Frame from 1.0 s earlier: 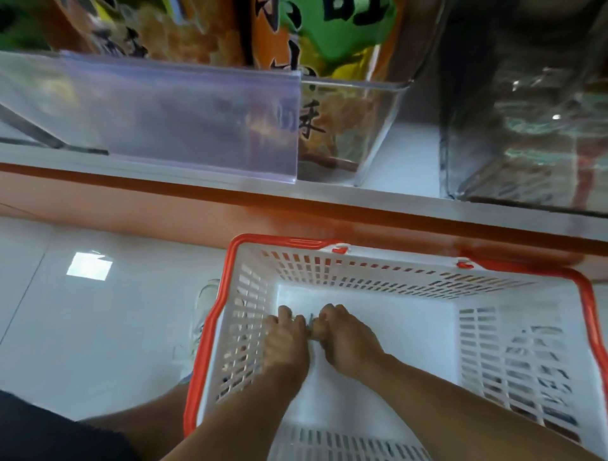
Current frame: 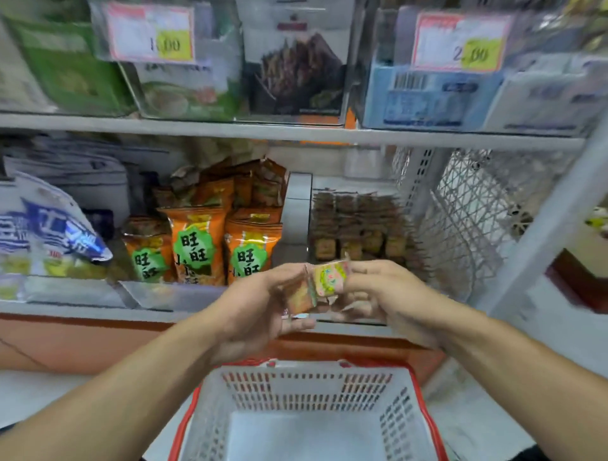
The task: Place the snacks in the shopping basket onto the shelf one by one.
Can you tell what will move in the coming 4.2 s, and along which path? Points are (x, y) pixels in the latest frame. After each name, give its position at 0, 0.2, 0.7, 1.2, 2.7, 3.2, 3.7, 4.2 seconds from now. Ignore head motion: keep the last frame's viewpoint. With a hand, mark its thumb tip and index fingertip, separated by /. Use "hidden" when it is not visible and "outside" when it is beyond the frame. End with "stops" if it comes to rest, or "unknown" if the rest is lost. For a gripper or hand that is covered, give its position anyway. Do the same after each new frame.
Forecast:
small yellow-green wrapped snack: (330, 278) (342, 283) (399, 239) (395, 231) hidden hidden hidden hidden
small clear-wrapped orange-yellow snack: (299, 297) (308, 282) (332, 285) (335, 287) (399, 244) (396, 249) stops
left hand: (302, 269)/(327, 268) (313, 260)/(327, 258) (330, 265)/(343, 262) (325, 278)/(344, 269) (400, 299)/(364, 256) (400, 298)/(354, 260) (400, 299)/(366, 267) (396, 301)/(365, 260)
right hand: (330, 289)/(316, 285) (341, 294)/(338, 281) (379, 258)/(390, 244) (380, 247)/(393, 239) (407, 249)/(409, 235) (413, 249)/(407, 235) (419, 251)/(404, 235) (418, 252)/(398, 240)

